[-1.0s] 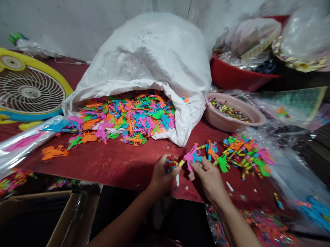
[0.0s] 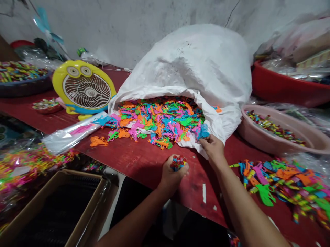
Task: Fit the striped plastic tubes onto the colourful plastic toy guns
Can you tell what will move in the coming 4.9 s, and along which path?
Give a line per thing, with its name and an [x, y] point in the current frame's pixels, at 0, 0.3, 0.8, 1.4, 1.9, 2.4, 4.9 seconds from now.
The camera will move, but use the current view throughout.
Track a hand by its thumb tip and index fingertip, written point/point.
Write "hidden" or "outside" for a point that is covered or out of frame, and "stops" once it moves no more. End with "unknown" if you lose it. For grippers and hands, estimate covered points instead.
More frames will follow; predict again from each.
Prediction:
bunch of striped plastic tubes: [178, 163] [179, 160] [194, 170] [195, 171] [194, 171] [194, 170] [174, 157]
blue toy gun: [203, 132] [198, 158] [211, 181] [215, 167] [219, 175] [217, 177] hidden
left hand: [189, 165]/[183, 164] [192, 162]/[185, 160] [204, 177]/[198, 173] [209, 178]/[202, 169] [206, 177]/[199, 171] [206, 177]/[200, 171] [184, 157]/[179, 155]
right hand: [200, 139]/[202, 144] [197, 165]/[199, 169] [214, 176]/[207, 173] [214, 173]/[216, 170] [212, 179]/[211, 183] [210, 182]/[209, 183] unknown

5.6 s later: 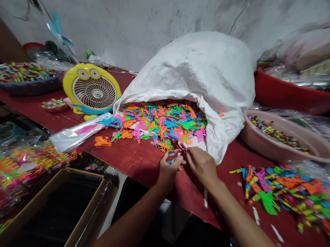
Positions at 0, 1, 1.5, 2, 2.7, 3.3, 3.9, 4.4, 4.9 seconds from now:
bunch of striped plastic tubes: [173, 156] [186, 166] [177, 162] [180, 156] [193, 173] [193, 175] [188, 174] [175, 165] [174, 165]
pink and blue toy gun: [184, 146] [217, 159] [204, 168] [184, 189] [219, 172] [214, 175] [250, 168] [272, 168] [272, 168]
blue and pink toy gun: hidden [208, 153] [192, 164] [178, 150] [178, 150] [178, 150] [178, 150] [178, 150] [193, 162]
left hand: [184, 157]/[179, 155] [199, 169]/[193, 168] [190, 164]/[189, 162] [194, 155]/[191, 159] [206, 176]/[199, 174] [203, 177]/[200, 176] [198, 173]/[194, 174] [186, 164]/[183, 165] [185, 163]/[182, 162]
right hand: [188, 152]/[186, 152] [219, 168]/[217, 169] [203, 173]/[198, 174] [188, 189]/[177, 190] [212, 180]/[212, 180] [210, 183]/[210, 181] [243, 171]/[241, 178] [205, 155]/[204, 149] [196, 156]/[193, 155]

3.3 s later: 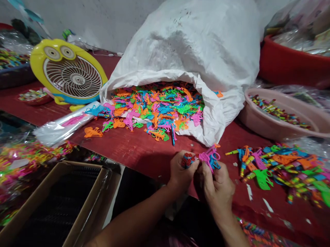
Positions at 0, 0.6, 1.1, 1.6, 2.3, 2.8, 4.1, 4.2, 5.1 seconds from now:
bunch of striped plastic tubes: [188, 160] [183, 159] [169, 151] [168, 151] [187, 155] [188, 156] [168, 146] [168, 147] [176, 151]
pink and blue toy gun: [209, 158] [248, 149] [271, 147] stops
blue and pink toy gun: [173, 136] [173, 136] [173, 136] [188, 146] [213, 157] [208, 155] [288, 160] stops
left hand: [199, 161]/[196, 160] [193, 157]/[189, 159] [180, 149]/[177, 151] [179, 148]/[177, 147] [200, 158]/[196, 157] [199, 158]/[193, 160] [175, 143]/[173, 142] [176, 143]/[173, 145] [186, 149]/[183, 153]
right hand: [205, 167]/[205, 164] [240, 152]/[238, 159] [200, 139]/[200, 133] [191, 141]/[189, 140] [210, 164]/[207, 169] [205, 163]/[204, 165] unknown

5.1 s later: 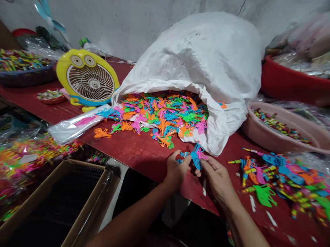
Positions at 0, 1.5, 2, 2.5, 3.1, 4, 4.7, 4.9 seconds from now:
bunch of striped plastic tubes: [181, 157] [194, 167] [191, 165] [176, 150] [173, 150] [172, 150] [173, 152] [181, 154]
blue and pink toy gun: [197, 156] [212, 159] [232, 159] hidden hidden hidden hidden hidden
orange and green toy gun: hidden hidden hidden [184, 132] [186, 135] [185, 142] [192, 147] [197, 155]
left hand: [192, 155]/[188, 159] [198, 164]/[200, 170] [200, 163]/[199, 161] [187, 150]/[184, 148] [183, 146]/[181, 147] [182, 146]/[179, 148] [184, 147]/[181, 146] [193, 152]/[189, 153]
right hand: [200, 160]/[196, 160] [208, 167]/[206, 172] [232, 160]/[228, 166] [225, 140]/[221, 134] [197, 143]/[192, 138] [189, 145]/[190, 140] [195, 154]/[194, 154] [202, 164]/[199, 168]

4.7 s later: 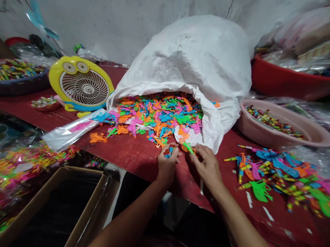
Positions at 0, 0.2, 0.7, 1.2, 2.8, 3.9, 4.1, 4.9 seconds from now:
bunch of striped plastic tubes: [168, 152] [176, 154] [186, 161] [189, 163] [171, 150] [167, 152] [170, 153] [188, 161]
orange and green toy gun: [187, 147] [191, 154] [207, 171] [211, 165] hidden [270, 164] stops
orange and pink toy gun: [184, 132] [184, 132] [184, 132] [184, 132] [184, 132] [176, 140] [181, 136] [204, 159]
left hand: [179, 147]/[176, 146] [188, 151]/[185, 152] [199, 161]/[198, 157] [202, 164]/[202, 162] [179, 152]/[177, 148] [174, 149]/[172, 150] [177, 151]/[175, 152] [196, 163]/[193, 163]
right hand: [190, 154]/[190, 154] [197, 163]/[194, 167] [208, 173]/[201, 164] [209, 168]/[207, 174] unknown

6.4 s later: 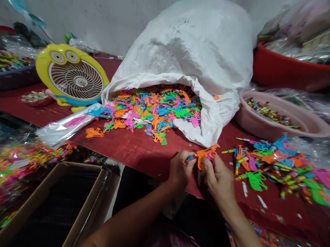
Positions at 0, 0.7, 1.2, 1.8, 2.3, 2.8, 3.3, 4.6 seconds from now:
bunch of striped plastic tubes: [189, 159] [189, 157] [192, 159] [176, 151] [173, 151] [152, 144] [151, 143] [180, 152]
orange and pink toy gun: [206, 155] [205, 153] [206, 154] [285, 155] [272, 154] stops
blue and orange toy gun: hidden hidden hidden hidden hidden hidden [172, 129] [194, 155]
left hand: [195, 159]/[196, 158] [194, 157]/[195, 154] [196, 158]/[197, 155] [187, 143]/[184, 141] [180, 142]/[180, 144] [159, 137]/[159, 141] [158, 137]/[157, 140] [189, 151]/[187, 148]
right hand: [206, 159]/[206, 166] [204, 156]/[201, 159] [204, 157]/[202, 161] [282, 152]/[286, 151] [181, 159]/[180, 165] [170, 132]/[166, 128] [173, 134]/[170, 129] [196, 156]/[196, 151]

